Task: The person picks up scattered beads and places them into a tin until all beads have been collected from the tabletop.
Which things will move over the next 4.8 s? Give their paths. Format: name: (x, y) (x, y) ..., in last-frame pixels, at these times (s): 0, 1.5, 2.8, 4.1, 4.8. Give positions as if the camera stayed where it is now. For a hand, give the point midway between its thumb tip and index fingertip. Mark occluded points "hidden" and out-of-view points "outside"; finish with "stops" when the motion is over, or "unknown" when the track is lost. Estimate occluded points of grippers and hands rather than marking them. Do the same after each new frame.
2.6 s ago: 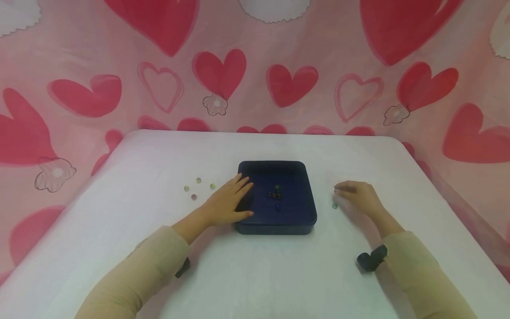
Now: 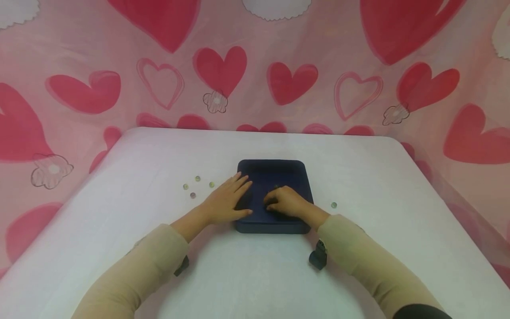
teal glass bead: (334, 205) hidden (334, 204) (329, 195) (303, 188)
right hand: (265, 208) (295, 189) (338, 202) (331, 195) (304, 188)

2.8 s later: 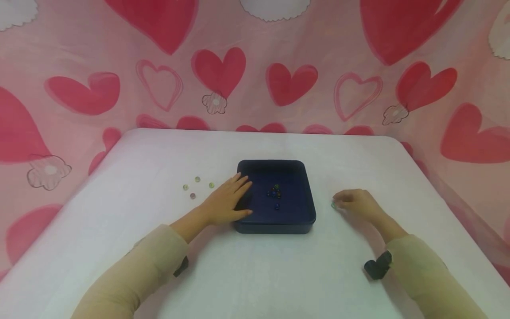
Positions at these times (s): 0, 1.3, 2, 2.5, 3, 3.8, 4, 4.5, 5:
teal glass bead: (334, 204) (329, 195) (303, 189) (285, 194) (276, 196) (269, 206) (269, 207) hidden hidden
right hand: (338, 202) (331, 196) (304, 189) (285, 194) (275, 197) (267, 207) (267, 207) (267, 205) (279, 196)

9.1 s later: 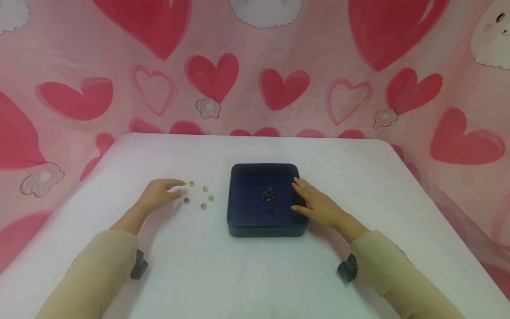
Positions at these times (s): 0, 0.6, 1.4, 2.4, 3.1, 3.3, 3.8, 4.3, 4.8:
yellow-green glass bead: hidden (180, 190) (180, 190) (216, 186) (248, 191) (253, 196) (262, 203) stops
left hand: (181, 189) (177, 189) (177, 191) (215, 187) (248, 194) (253, 198) (263, 206) (260, 211) (259, 205)

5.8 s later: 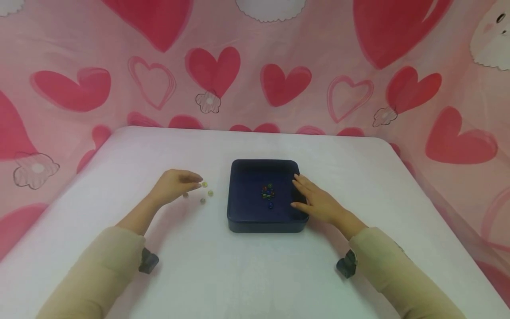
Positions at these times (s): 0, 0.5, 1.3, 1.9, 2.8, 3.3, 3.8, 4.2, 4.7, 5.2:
pale yellow glass bead: (191, 178) (191, 178) (191, 178) (190, 178) (194, 170) (215, 172) (245, 180) (252, 189) (257, 194) (259, 202)
left hand: (199, 183) (184, 181) (183, 178) (188, 178) (193, 171) (215, 172) (244, 182) (253, 190) (260, 195) (261, 203)

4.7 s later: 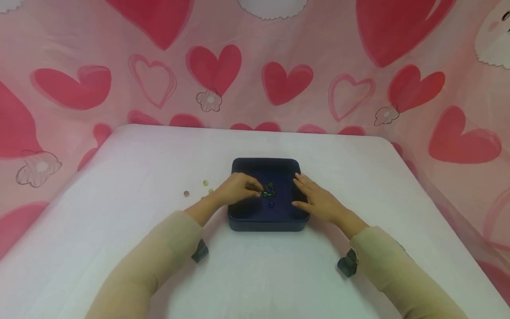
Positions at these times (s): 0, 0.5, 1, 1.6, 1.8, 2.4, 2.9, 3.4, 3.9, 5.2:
red glass bead: (186, 193) (186, 193) (186, 193) (186, 193) (186, 193) (186, 193) (186, 193) (186, 193) (187, 193) (205, 185)
left hand: (262, 194) (263, 203) (262, 204) (256, 191) (247, 187) (217, 179) (198, 184) (187, 190) (185, 193) (204, 185)

